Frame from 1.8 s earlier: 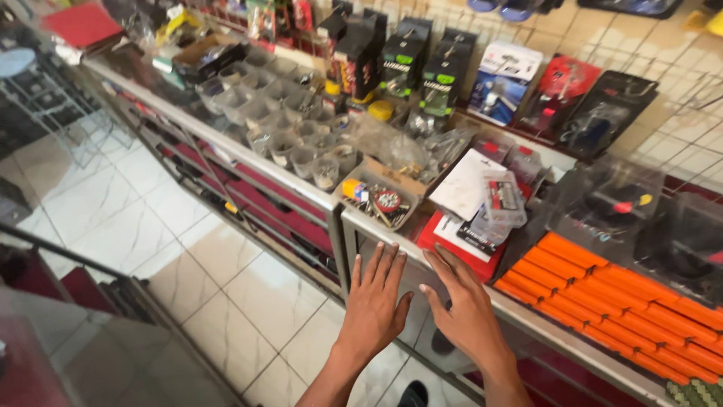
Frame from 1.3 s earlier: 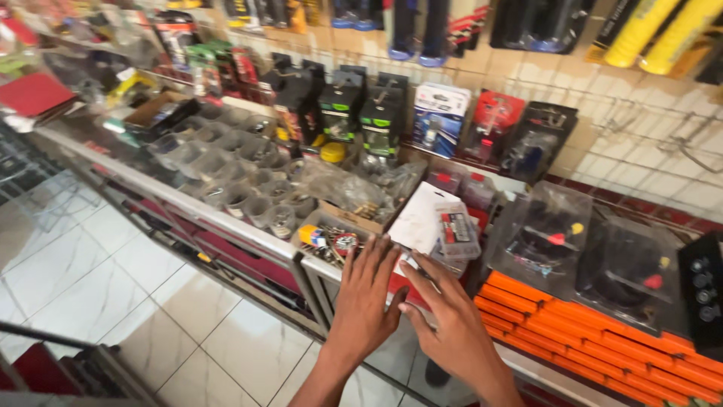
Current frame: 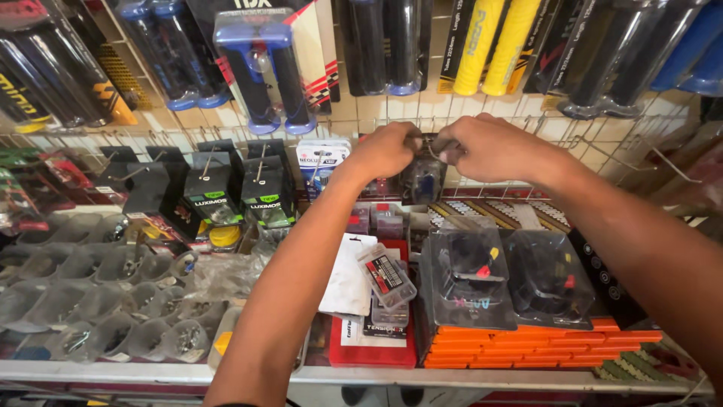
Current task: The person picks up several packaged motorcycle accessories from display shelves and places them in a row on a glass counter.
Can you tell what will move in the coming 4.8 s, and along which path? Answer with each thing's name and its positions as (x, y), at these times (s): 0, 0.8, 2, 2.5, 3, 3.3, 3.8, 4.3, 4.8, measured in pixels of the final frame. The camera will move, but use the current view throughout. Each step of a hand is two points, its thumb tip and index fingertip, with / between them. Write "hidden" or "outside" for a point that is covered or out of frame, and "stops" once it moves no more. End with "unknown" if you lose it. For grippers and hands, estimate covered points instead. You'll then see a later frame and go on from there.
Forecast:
grey blister pack with blue-purple part: (424, 173) (430, 185) (432, 171) (376, 261) (316, 278) (309, 285) (309, 362) outside outside
left hand: (418, 146)/(419, 138) (427, 149)/(432, 146) (418, 133)/(433, 121) (337, 212)/(343, 210) (300, 269)/(277, 233) (327, 325)/(271, 273) (345, 406)/(281, 351) outside outside
right hand: (454, 159)/(439, 150) (450, 157)/(440, 152) (449, 154)/(453, 146) (392, 300)/(407, 242) (324, 306)/(333, 266) (319, 302)/(330, 238) (340, 404)/(298, 327) outside outside

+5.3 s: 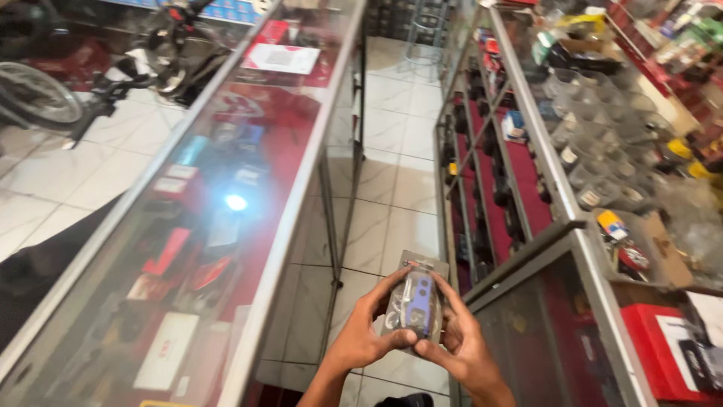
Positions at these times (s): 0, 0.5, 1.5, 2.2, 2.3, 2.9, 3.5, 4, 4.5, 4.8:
grey blister pack with blue-purple part: (417, 298) (313, 306) (115, 341) (36, 363) (32, 365) (27, 370) (21, 371) (22, 369) (28, 373) (22, 381)
left hand: (418, 341)/(410, 270) (321, 349)/(302, 281) (157, 356)/(91, 362) (115, 372)/(43, 388) (114, 376)/(40, 392) (110, 375)/(42, 390) (109, 377)/(47, 389) (107, 378)/(46, 389) (106, 379)/(48, 389) (112, 383)/(57, 386)
right hand: (416, 345)/(434, 277) (324, 350)/(331, 276) (165, 353)/(98, 312) (84, 372)/(27, 339) (85, 371)/(28, 339) (73, 378)/(32, 348) (69, 380)/(30, 352) (72, 379)/(30, 352) (77, 369)/(36, 341) (110, 357)/(77, 332)

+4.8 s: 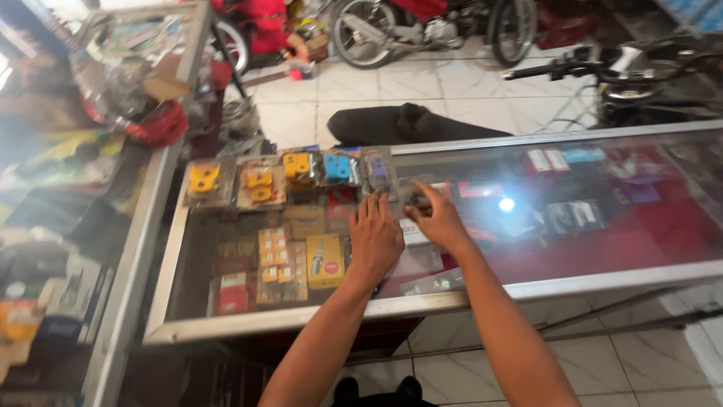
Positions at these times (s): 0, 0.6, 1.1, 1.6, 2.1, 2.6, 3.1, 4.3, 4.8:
left hand: (394, 223)/(384, 193) (437, 256)/(438, 222) (483, 312)/(496, 286) outside outside unknown
right hand: (405, 210)/(412, 180) (448, 265)/(461, 238) (523, 356)/(545, 334) outside outside unknown

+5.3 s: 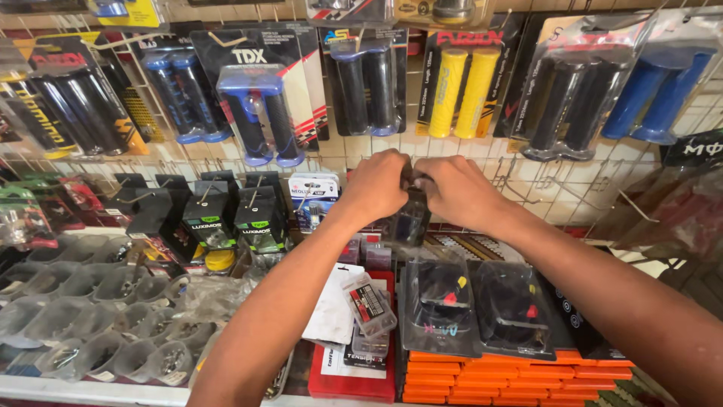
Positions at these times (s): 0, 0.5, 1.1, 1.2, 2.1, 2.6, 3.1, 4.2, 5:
dark blister pack with blue part: (408, 215) (410, 222) (413, 219) (418, 219) (398, 211) (321, 302) (287, 385) outside outside
left hand: (401, 188)/(403, 180) (401, 192)/(401, 187) (400, 190)/(403, 182) (402, 189)/(405, 180) (356, 182)/(360, 173) (278, 281)/(265, 256) outside/(252, 393) outside unknown
right hand: (425, 187)/(421, 183) (426, 192)/(425, 183) (420, 191)/(421, 181) (419, 191)/(420, 178) (420, 246)/(424, 191) (319, 346)/(336, 279) outside/(298, 337) outside unknown

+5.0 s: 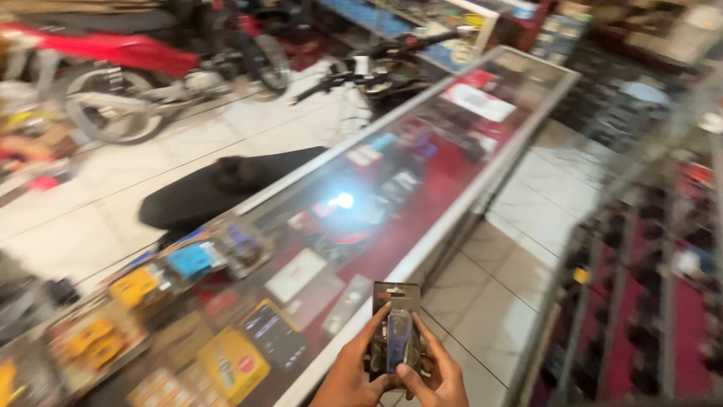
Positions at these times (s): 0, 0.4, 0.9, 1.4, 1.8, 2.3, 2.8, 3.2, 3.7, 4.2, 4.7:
dark blister pack with blue part: (395, 332) (320, 297) (244, 233) (221, 233) (221, 236) (220, 237) (215, 236) (217, 235) (220, 236) (218, 228) (218, 228)
left hand: (403, 382)/(392, 305) (335, 346)/(301, 290) (236, 279)/(207, 244) (202, 270)/(180, 244) (205, 273)/(181, 247) (213, 280)/(184, 243) (204, 276)/(179, 242) (218, 277)/(178, 238) (216, 281)/(187, 240) (260, 279)/(251, 236) (400, 316)/(398, 278)
right hand: (402, 368)/(417, 315) (330, 326)/(335, 279) (255, 245)/(248, 216) (227, 238)/(220, 215) (225, 239)/(223, 218) (216, 241)/(228, 218) (213, 243)/(227, 218) (216, 248)/(227, 220) (223, 249)/(240, 217) (296, 260)/(302, 234) (427, 301)/(433, 280)

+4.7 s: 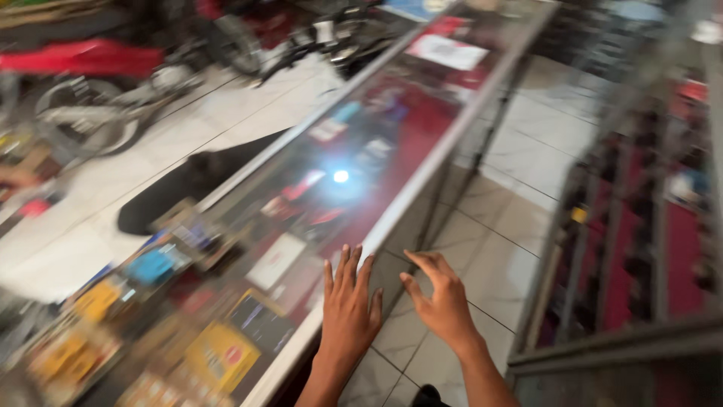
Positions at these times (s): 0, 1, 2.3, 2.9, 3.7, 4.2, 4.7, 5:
left hand: (378, 292)/(369, 256) outside outside outside outside outside outside outside
right hand: (401, 275)/(406, 251) outside outside outside outside outside outside outside

